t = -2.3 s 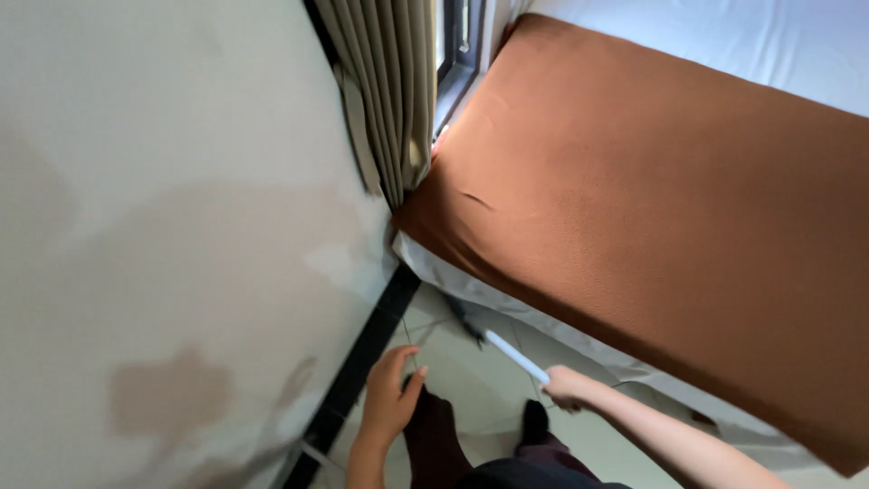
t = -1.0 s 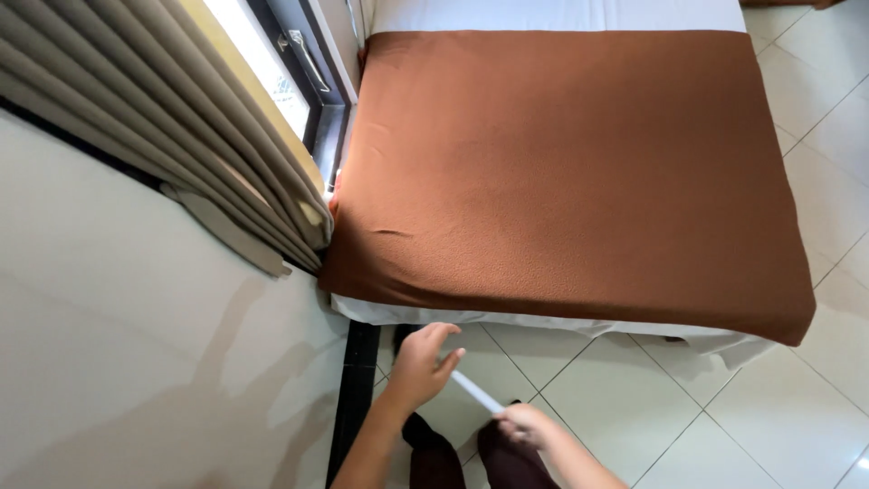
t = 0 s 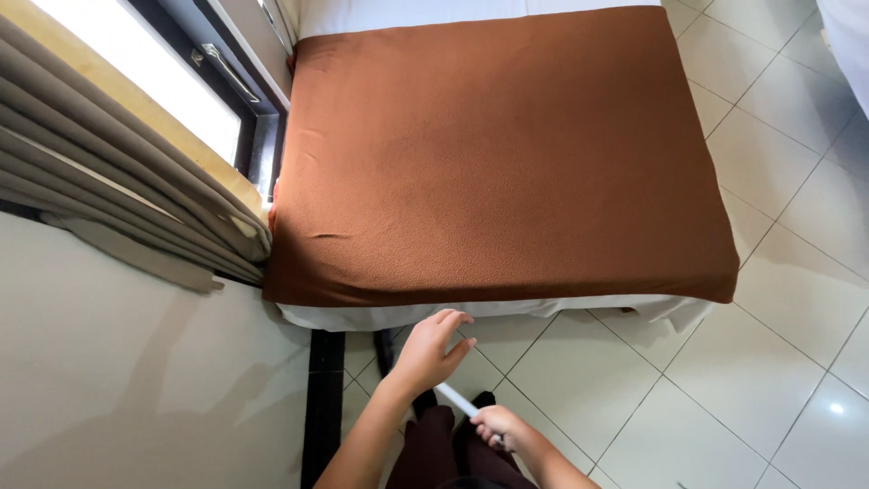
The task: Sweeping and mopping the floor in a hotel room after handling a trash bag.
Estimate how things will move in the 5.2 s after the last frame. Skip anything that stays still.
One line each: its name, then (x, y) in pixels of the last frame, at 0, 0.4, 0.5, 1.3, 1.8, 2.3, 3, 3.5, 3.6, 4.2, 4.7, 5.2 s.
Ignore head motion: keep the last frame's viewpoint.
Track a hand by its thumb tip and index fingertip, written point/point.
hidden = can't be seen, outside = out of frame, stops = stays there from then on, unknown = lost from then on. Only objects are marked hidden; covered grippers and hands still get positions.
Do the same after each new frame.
broom with white handle and black bristles: (443, 388) (598, 386) (597, 383) (554, 394) (525, 399) (521, 397) (517, 414) (632, 351) (656, 355) (512, 409) (650, 376) (489, 394)
left hand: (473, 341)/(469, 320) (487, 352)/(483, 333) (489, 354)/(485, 334) (508, 403)/(502, 382) (474, 416)/(470, 394) (495, 402)/(489, 381) (618, 372)/(612, 349) (595, 369)/(587, 351) (593, 370)/(584, 351) (582, 362)/(576, 341) (535, 368)/(529, 351) (539, 354)/(535, 335)
right hand: (474, 418)/(476, 420) (626, 447)/(628, 451) (622, 452)/(620, 452) (609, 453)/(617, 459) (566, 469)/(562, 464) (581, 448)/(578, 451) (577, 452)/(575, 451) (685, 390)/(691, 397) (694, 400)/(698, 406) (558, 436)/(555, 436) (680, 425)/(687, 433) (536, 434)/(537, 437)

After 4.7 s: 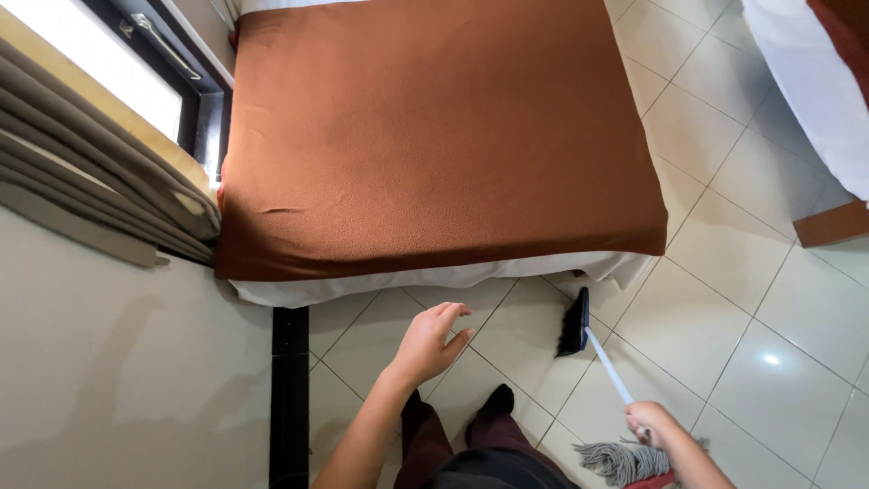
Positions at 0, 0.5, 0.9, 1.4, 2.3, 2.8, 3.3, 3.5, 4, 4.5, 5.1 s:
broom with white handle and black bristles: (603, 359) (442, 364) (580, 360) (473, 358) (521, 391) (502, 372) (592, 416) (520, 383) (586, 381) (676, 393) (823, 425)
left hand: (472, 331)/(469, 313) (478, 317)/(477, 299) (471, 316)/(473, 296) (489, 321)/(490, 301) (507, 369)/(512, 347) (494, 358)/(500, 337) (533, 356)/(543, 337) (558, 355)/(568, 338) (642, 340)/(651, 328) (793, 336)/(801, 325) outside
right hand: (626, 407)/(632, 415) (484, 405)/(484, 409) (602, 421)/(599, 422) (514, 434)/(508, 425) (545, 478)/(541, 473) (519, 435)/(515, 436) (572, 481)/(570, 485) (525, 463)/(521, 467) (596, 453)/(587, 458) (669, 477)/(664, 479) (788, 459)/(785, 468)

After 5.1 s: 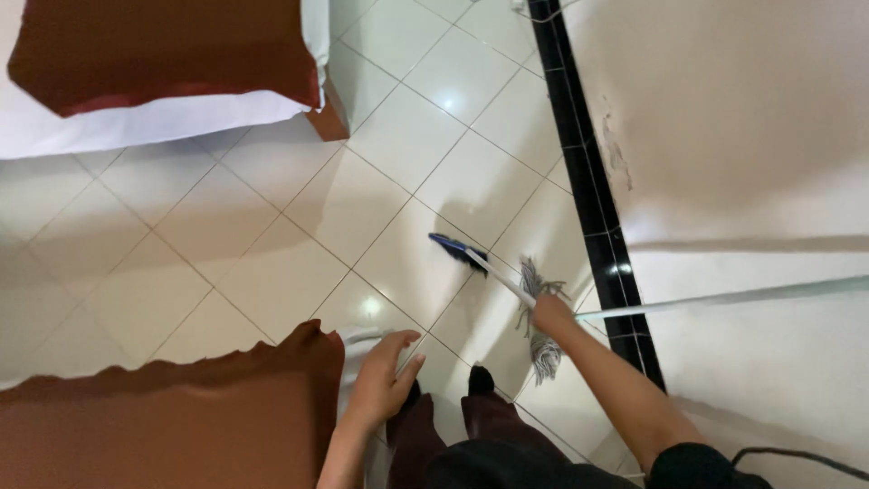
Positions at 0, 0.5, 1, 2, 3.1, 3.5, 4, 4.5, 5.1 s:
broom with white handle and black bristles: (496, 273) (546, 396) (534, 422) (670, 339) (640, 270) (667, 245) (677, 185) (691, 132) (673, 212)
string mop with green handle: (679, 304) (679, 304) (679, 304) (679, 304) (762, 227) (665, 81) outside outside outside
left hand: (421, 356)/(416, 335) (414, 278)/(422, 260) (449, 269)/(460, 255) (626, 175)/(635, 162) (800, 202)/(787, 201) (708, 45)/(703, 55) outside outside outside
right hand: (532, 311)/(539, 309) outside (517, 415)/(516, 420) (638, 332)/(647, 338) (591, 273)/(590, 274) (626, 295)/(619, 294) (657, 193)/(654, 189) (684, 184)/(672, 185) (645, 217)/(647, 213)

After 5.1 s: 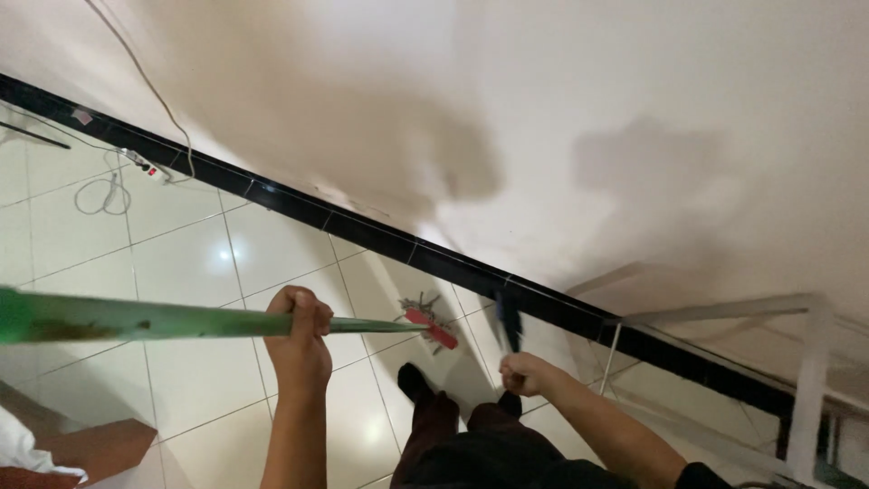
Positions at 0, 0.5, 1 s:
broom with white handle and black bristles: (511, 344) (565, 342) (664, 419)
string mop with green handle: (278, 325) (545, 238) (631, 199)
left hand: (300, 291)/(309, 306) (557, 231)/(540, 239) (648, 182)/(634, 188)
right hand: (502, 367)/(503, 368) (625, 419)/(616, 415) outside

